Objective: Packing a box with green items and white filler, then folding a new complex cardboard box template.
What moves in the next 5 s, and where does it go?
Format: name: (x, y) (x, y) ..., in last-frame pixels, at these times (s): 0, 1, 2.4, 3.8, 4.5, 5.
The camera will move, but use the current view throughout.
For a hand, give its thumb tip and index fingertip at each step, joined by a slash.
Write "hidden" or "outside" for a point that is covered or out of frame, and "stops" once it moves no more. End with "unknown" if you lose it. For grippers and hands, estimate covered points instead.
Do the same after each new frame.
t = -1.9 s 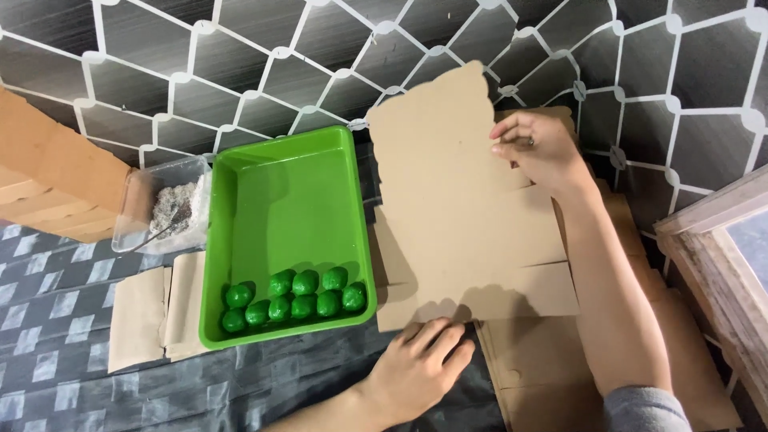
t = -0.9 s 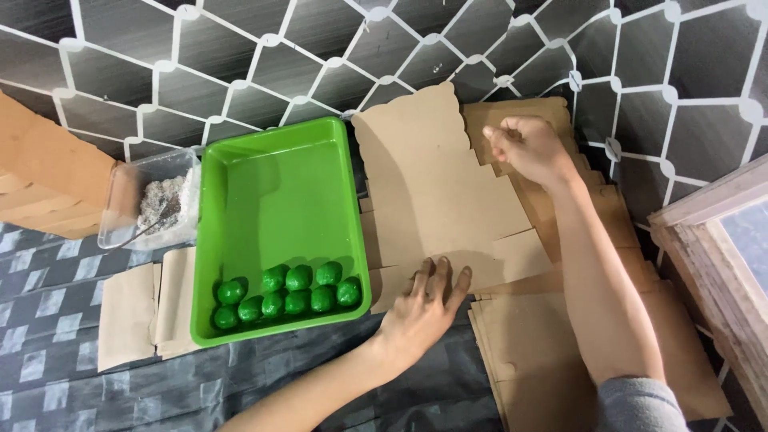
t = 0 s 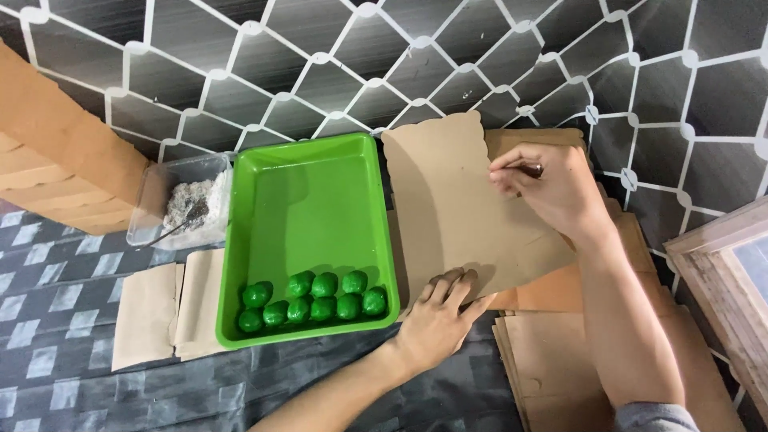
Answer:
left hand: (461, 320)/(493, 292) (486, 321)/(483, 304) (483, 334)/(465, 342) (464, 313)/(504, 311) (473, 264)/(499, 250) (494, 319)/(497, 301)
right hand: (495, 171)/(492, 174) (551, 256)/(551, 239) (501, 276)/(515, 285) (519, 270)/(508, 265) (552, 258)/(540, 253) (507, 279)/(512, 277)

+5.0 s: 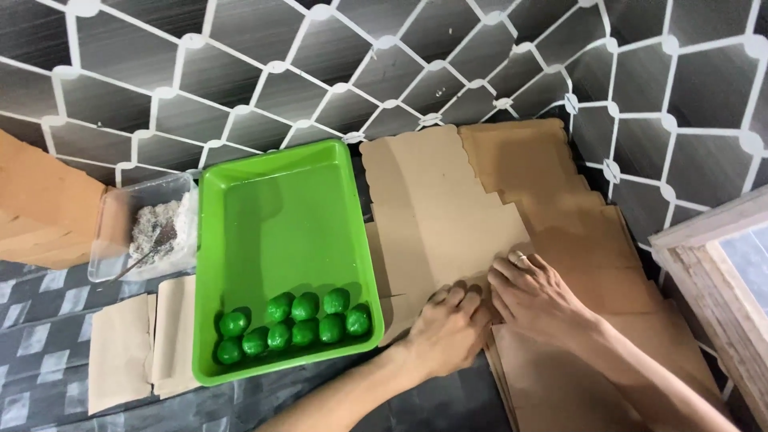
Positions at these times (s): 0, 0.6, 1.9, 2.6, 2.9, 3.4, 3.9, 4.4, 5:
flat brown cardboard box template with scalloped edge: (434, 226) (435, 224) (438, 225) (438, 224) (438, 224) (438, 224) (438, 225) (447, 213) (425, 140)
left hand: (481, 333)/(484, 314) (484, 329)/(476, 314) (486, 328)/(477, 314) (486, 336)/(480, 312) (485, 332)/(475, 316) (485, 333)/(474, 318) (489, 327)/(484, 298) (498, 333)/(505, 333) (459, 234)/(474, 223)
right hand: (493, 288)/(498, 285) (492, 279)/(501, 276) (498, 281)/(510, 283) (509, 295)/(512, 296) (495, 276)/(509, 280) (496, 272)/(505, 270) (484, 189)/(493, 180) (485, 182)/(484, 171) (464, 110)/(469, 94)

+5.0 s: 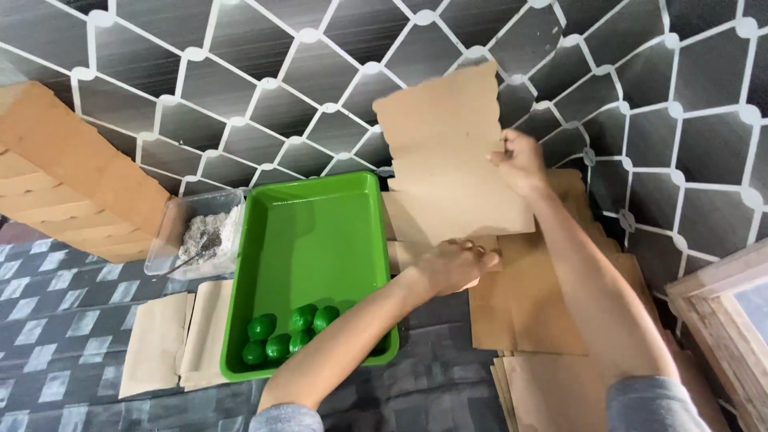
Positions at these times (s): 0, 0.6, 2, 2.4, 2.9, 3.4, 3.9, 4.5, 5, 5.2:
left hand: (476, 267)/(492, 258) (475, 267)/(468, 247) (469, 268)/(451, 262) (468, 268)/(452, 260) (474, 268)/(456, 260) (475, 268)/(457, 263) (475, 265)/(457, 256) (473, 269)/(462, 256) (478, 267)/(461, 253) (476, 267)/(469, 251)
right hand: (487, 157)/(492, 143) (487, 258)/(497, 255) (491, 243)/(497, 246) (491, 243)/(497, 246) (491, 240)/(496, 245) (491, 235)/(496, 239) (492, 238)/(495, 240) (492, 243)/(499, 247) (490, 256)/(504, 257) (490, 233)/(495, 236)

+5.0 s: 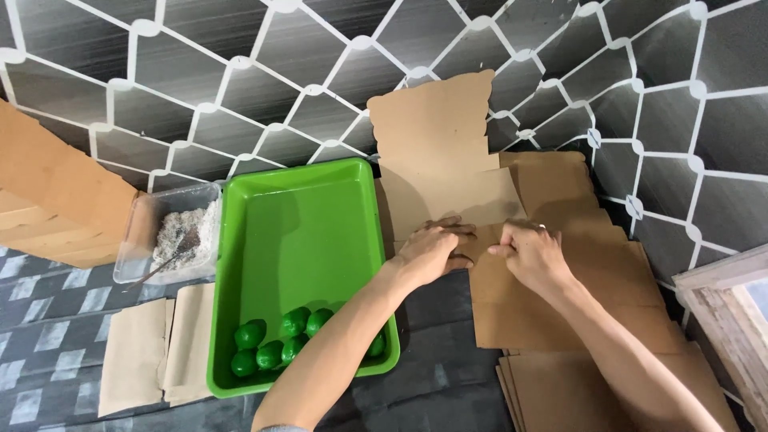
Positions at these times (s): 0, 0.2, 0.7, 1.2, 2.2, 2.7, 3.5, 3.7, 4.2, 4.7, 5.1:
flat brown cardboard box template with scalloped edge: (440, 175) (440, 177) (439, 174) (433, 170) (454, 173) stops
left hand: (483, 265)/(464, 248) (480, 264)/(471, 245) (486, 262)/(473, 241) (477, 257)/(474, 246) (420, 267)/(443, 231) (446, 264)/(434, 239) (424, 242)/(424, 252) (428, 243)/(427, 250) (434, 249)/(428, 251) stops
right hand: (494, 250)/(508, 251) (493, 225)/(498, 228) (495, 251)/(508, 252) (503, 211)/(515, 197) (517, 234)/(514, 230) (505, 247)/(509, 244) (431, 289)/(445, 278) (430, 300)/(438, 275) (428, 307)/(440, 279) (431, 299)/(439, 267) (430, 295)/(440, 261)

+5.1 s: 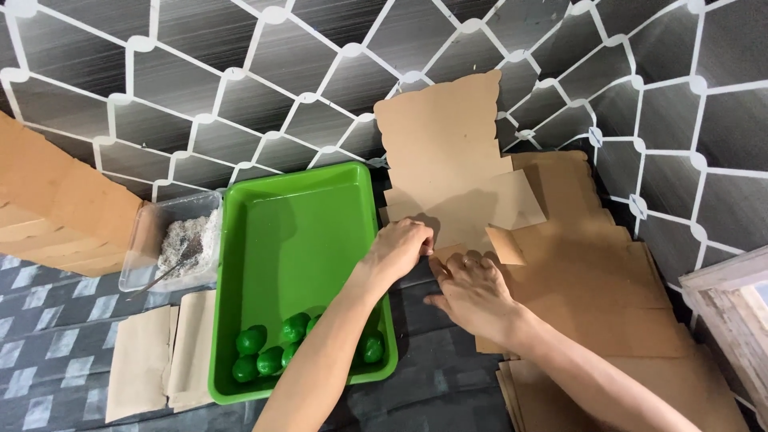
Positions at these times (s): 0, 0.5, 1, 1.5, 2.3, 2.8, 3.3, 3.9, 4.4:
left hand: (435, 249)/(422, 254) (429, 247)/(423, 256) (430, 249)/(425, 255) (432, 248)/(424, 254) (420, 241)/(424, 248) (426, 246)/(425, 252) (420, 244)/(423, 252) (431, 249)/(426, 250) (428, 249)/(425, 249)
right hand: (428, 298)/(438, 264) (427, 290)/(435, 264) (423, 299)/(433, 263) (429, 303)/(440, 277) (425, 298)/(436, 258) (422, 305)/(440, 267) (422, 306)/(439, 271) (426, 312)/(442, 279) (422, 313)/(437, 279)

